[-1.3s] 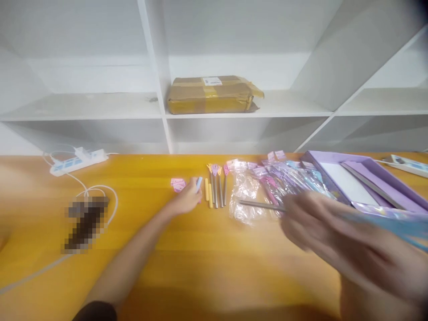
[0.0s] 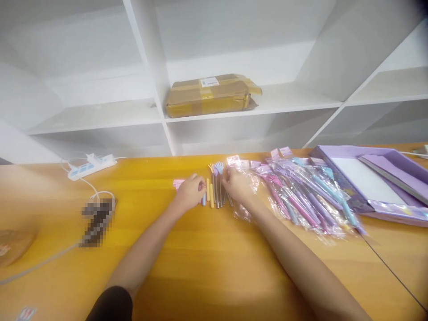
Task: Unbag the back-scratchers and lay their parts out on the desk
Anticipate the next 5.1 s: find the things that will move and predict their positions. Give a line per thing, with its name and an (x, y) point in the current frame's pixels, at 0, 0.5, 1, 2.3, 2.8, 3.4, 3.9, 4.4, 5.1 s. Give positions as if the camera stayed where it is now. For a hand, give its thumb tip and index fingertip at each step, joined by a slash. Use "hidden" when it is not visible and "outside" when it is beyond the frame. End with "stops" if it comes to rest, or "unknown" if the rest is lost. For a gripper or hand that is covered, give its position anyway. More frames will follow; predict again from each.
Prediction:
black smartphone: (98, 225) (100, 223) (100, 221) hidden (133, 215) (139, 210) (143, 207) stops
left hand: (202, 188)/(204, 190) (112, 225)/(98, 222) (109, 224)/(95, 219) unknown
right hand: (224, 177)/(225, 173) (245, 241)/(245, 250) stops

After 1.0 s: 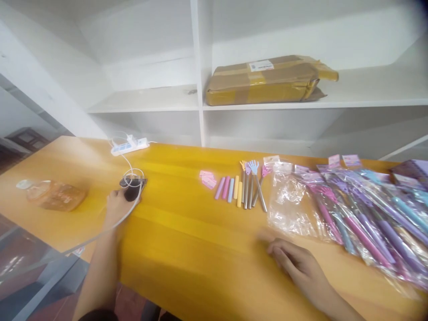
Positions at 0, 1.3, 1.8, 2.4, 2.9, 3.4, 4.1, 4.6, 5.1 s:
black smartphone: (133, 192) hidden (160, 193) (166, 190) (170, 187) (171, 186) stops

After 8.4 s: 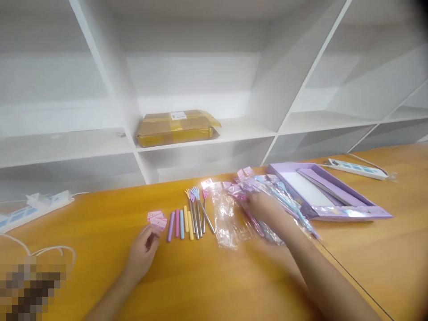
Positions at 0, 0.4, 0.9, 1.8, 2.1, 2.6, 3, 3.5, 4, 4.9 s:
metal back-scratcher with purple claw: hidden hidden hidden (188, 262) (171, 292) (170, 298) (169, 300) (169, 292) stops
clear plastic sleeve: hidden hidden hidden (183, 257) (171, 284) (168, 296) (168, 297) (172, 284) stops
pink label card: hidden hidden hidden (174, 245) (178, 232) (194, 246) (197, 249) stops
left hand: (157, 235)/(160, 237) (157, 235)/(158, 240) (160, 238)/(160, 242) (185, 258)/(186, 236) (181, 249)/(191, 253) (191, 263)/(200, 252) (193, 272)/(203, 258) (189, 263)/(200, 258) stops
right hand: (244, 198)/(249, 202) (217, 221)/(217, 225) (264, 192)/(267, 191) (206, 290)/(199, 282) (195, 265)/(197, 267) (199, 248)/(197, 245) (202, 248)/(202, 253) (205, 237)/(205, 233) (208, 231)/(208, 228) (212, 232)/(210, 231)

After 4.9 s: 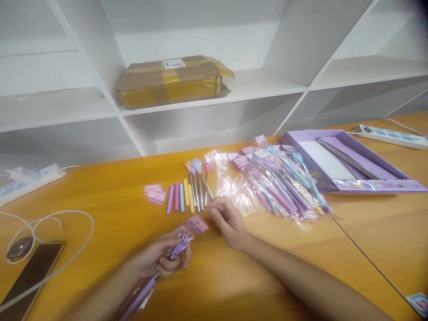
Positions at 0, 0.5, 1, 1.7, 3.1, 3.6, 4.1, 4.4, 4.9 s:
metal back-scratcher with purple claw: (165, 267) (165, 267) (164, 268) (149, 247) (136, 254) (151, 253) (144, 287) (106, 309) (106, 309)
purple handle grip: (138, 300) (140, 298) (140, 303) (160, 287) (175, 265) (202, 243) (182, 271) (187, 272) (187, 272)
clear plastic sleeve: (169, 259) (169, 260) (168, 260) (145, 251) (67, 234) (69, 225) (68, 248) (150, 273) (163, 270)
pink label card: (197, 225) (197, 227) (192, 223) (144, 191) outside (13, 191) (91, 178) (177, 221) (178, 222)
left hand: (183, 239)/(198, 233) (183, 239)/(198, 233) (184, 236)/(193, 244) (155, 216)/(164, 210) (37, 191)/(31, 193) (37, 191)/(34, 185) (97, 189)/(107, 190) (178, 230)/(188, 226) (183, 236)/(183, 255)
right hand: (213, 210)/(210, 209) (216, 211)/(213, 213) (207, 237)/(197, 234) (192, 243)/(189, 230) (174, 287)/(188, 291) (209, 253)/(215, 263) (190, 278)/(194, 272) (184, 237)/(186, 235) (190, 225)/(183, 221)

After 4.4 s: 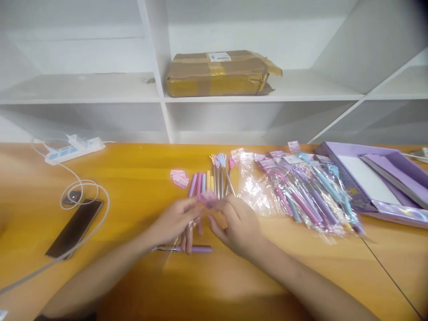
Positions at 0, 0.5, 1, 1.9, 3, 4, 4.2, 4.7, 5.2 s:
metal back-scratcher with purple claw: (170, 249) (170, 249) (170, 249) (170, 249) (170, 249) (186, 254) (200, 222) (214, 244) (225, 251)
purple handle grip: (197, 249) (197, 249) (197, 249) (197, 249) (197, 249) (197, 208) (185, 190) (181, 228) (189, 234)
clear plastic sleeve: (185, 232) (192, 236) (193, 238) (186, 239) (181, 213) (252, 182) stops
pink label card: (208, 199) (206, 202) (212, 208) (208, 206) (179, 180) (180, 176) stops
left hand: (206, 207)/(212, 208) (209, 214)/(205, 230) (208, 219)/(211, 224) (199, 222)/(211, 214) (162, 172)/(173, 175) (201, 222)/(198, 221) (191, 195)/(187, 191) (199, 238)/(198, 239) (216, 258)/(208, 263)
right hand: (211, 214)/(212, 214) (216, 206)/(212, 201) (224, 199)/(226, 201) (212, 203)/(211, 204) (184, 217)/(192, 222) (203, 238)/(196, 252) (203, 233)/(199, 243) (211, 250)/(211, 254) (233, 244)/(237, 250)

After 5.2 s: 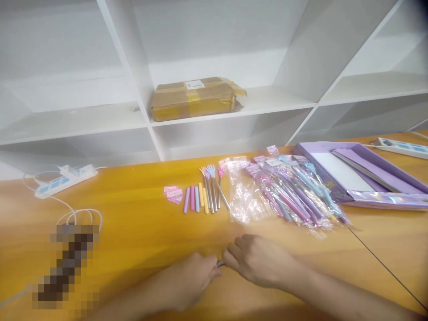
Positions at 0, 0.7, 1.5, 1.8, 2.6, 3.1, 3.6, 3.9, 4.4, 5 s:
metal back-scratcher with purple claw: (221, 263) (244, 252) (309, 208) (280, 172) (216, 187) (220, 183) stops
purple handle grip: (190, 252) (203, 259) (194, 278) (193, 191) (196, 180) stops
left hand: (217, 274)/(209, 280) (202, 256)/(209, 261) (203, 291)/(200, 289) (193, 195)/(199, 196) (189, 191)/(194, 188) (192, 195)/(200, 193) (236, 206)/(240, 195) (241, 207)/(240, 191) (242, 207)/(242, 195) (232, 207)/(237, 201)
right hand: (231, 256)/(236, 262) (227, 255)/(224, 257) (288, 198)/(279, 199) (263, 158)/(254, 174) (213, 190)/(208, 191) (249, 170)/(244, 169) (258, 196)/(258, 185) (260, 196)/(259, 187) (252, 200)/(252, 194) (244, 209)/(247, 193)

